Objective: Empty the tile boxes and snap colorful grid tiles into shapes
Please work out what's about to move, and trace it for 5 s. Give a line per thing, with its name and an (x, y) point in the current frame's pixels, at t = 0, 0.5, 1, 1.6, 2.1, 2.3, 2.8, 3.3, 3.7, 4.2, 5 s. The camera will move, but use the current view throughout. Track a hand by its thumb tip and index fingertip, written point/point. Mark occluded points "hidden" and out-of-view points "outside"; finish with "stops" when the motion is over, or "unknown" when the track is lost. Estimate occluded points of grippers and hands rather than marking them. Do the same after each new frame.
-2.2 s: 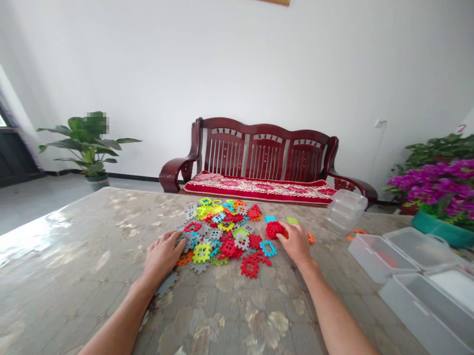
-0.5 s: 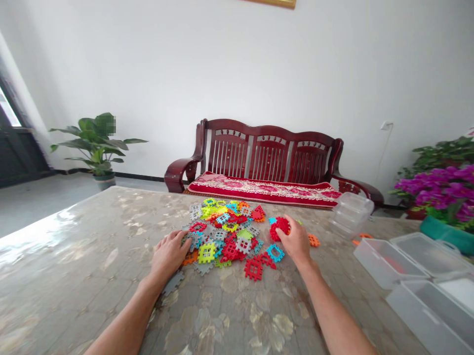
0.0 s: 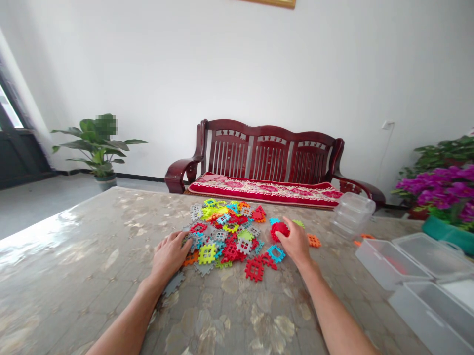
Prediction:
red square grid tile: (255, 270) (255, 270) (255, 270) (253, 270) (268, 255) (267, 250) (262, 249) (263, 246) (284, 224) (285, 227) (283, 229)
right hand: (280, 230)/(283, 217) (263, 249)/(258, 246) (275, 264)/(263, 258) (257, 285)/(255, 263) (269, 248)/(265, 250) (270, 242)/(263, 239) (261, 261)/(260, 241) (267, 253)/(260, 237) (284, 227)/(283, 218) (286, 228)/(287, 220) (283, 230)/(283, 224)

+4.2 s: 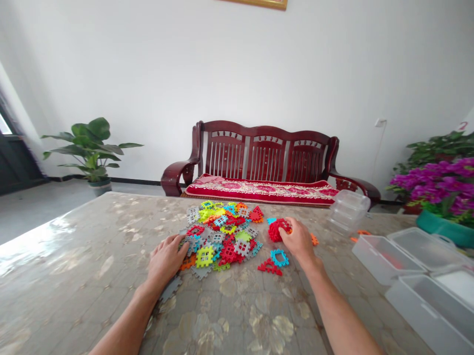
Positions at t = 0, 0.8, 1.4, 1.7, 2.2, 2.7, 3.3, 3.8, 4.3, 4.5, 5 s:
gray square grid tile: (242, 248) (242, 248) (242, 248) (242, 248) (242, 248) (242, 248) (250, 254) (250, 252) (250, 262) (257, 278) (260, 277)
right hand: (283, 227)/(284, 219) (280, 229)/(280, 224) (278, 229)/(280, 222) (278, 229)/(280, 223) (251, 250)/(248, 239) (247, 255)/(239, 246) (261, 257)/(244, 249) (249, 258)/(242, 244) (249, 268)/(239, 259) (251, 260)/(242, 256) (249, 252)/(244, 246)

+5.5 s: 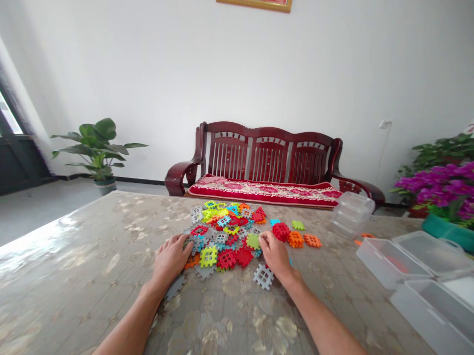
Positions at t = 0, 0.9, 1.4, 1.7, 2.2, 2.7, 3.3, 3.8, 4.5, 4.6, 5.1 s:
light green square tile: (253, 241) (249, 242) (248, 244) (249, 246) (303, 210) (301, 222) (297, 222) (297, 226) stops
right hand: (261, 237)/(259, 238) (251, 249)/(249, 237) (250, 251)/(246, 240) (253, 253)/(247, 236) (301, 215)/(308, 201) (303, 226)/(304, 210) (295, 227)/(292, 219) (299, 221)/(297, 215) (250, 258)/(244, 251) (247, 257)/(242, 250) (260, 239)/(255, 238)

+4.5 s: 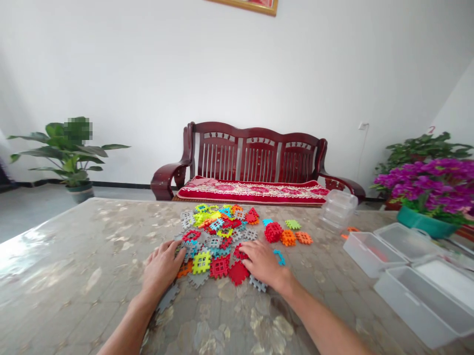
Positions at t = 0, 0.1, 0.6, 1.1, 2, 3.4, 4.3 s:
red square grid tile: (241, 252) (240, 252) (249, 249) (249, 249) (277, 226) (271, 230) (273, 228)
right hand: (244, 261)/(238, 253) (242, 259)/(236, 253) (253, 240)/(248, 240) (249, 257)/(245, 241) (282, 232)/(277, 214) (264, 231)/(259, 229) (242, 280)/(235, 275)

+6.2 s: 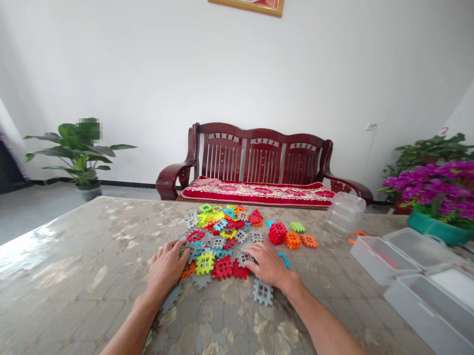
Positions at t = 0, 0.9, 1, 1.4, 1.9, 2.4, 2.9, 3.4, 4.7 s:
gray square grid tile: (245, 259) (252, 247) (253, 246) (254, 245) (254, 246) (256, 248) stops
right hand: (246, 263)/(242, 254) (257, 249)/(252, 235) (257, 250)/(253, 233) (257, 251)/(254, 233) (253, 256)/(254, 234) (255, 255)/(255, 236) (256, 255)/(254, 242) stops

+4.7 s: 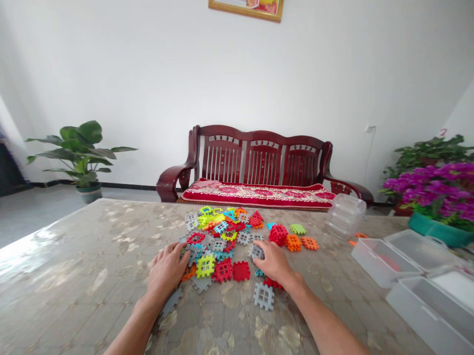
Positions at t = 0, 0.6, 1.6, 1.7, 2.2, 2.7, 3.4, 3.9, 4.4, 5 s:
gray square grid tile: (264, 296) (264, 296) (265, 302) (264, 308) (263, 330) stops
gray square grid tile: (256, 252) (253, 254) (274, 260) (270, 261) (280, 256) (280, 256) (287, 257) stops
solid red square tile: (241, 271) (241, 271) (240, 294) (240, 295) (224, 313) stops
blue square frame tile: hidden hidden (279, 267) (273, 268) (256, 276) stops
red triangle tile: (273, 284) (273, 284) (277, 284) (274, 287) (265, 300) stops
blue triangle tile: (259, 272) hidden (262, 274) (261, 275) (248, 292) stops
gray square grid tile: (257, 238) (257, 238) (257, 238) (257, 238) (257, 238) (257, 238) (257, 238) (259, 244) (258, 249) (257, 252)
right hand: (258, 258)/(253, 243) (255, 262)/(249, 247) (279, 267)/(272, 258) (272, 271)/(266, 261) (287, 262)/(273, 250) (289, 259)/(275, 255) (256, 258)/(251, 242) (259, 256)/(253, 244) (260, 258)/(253, 247) (258, 258)/(257, 252)

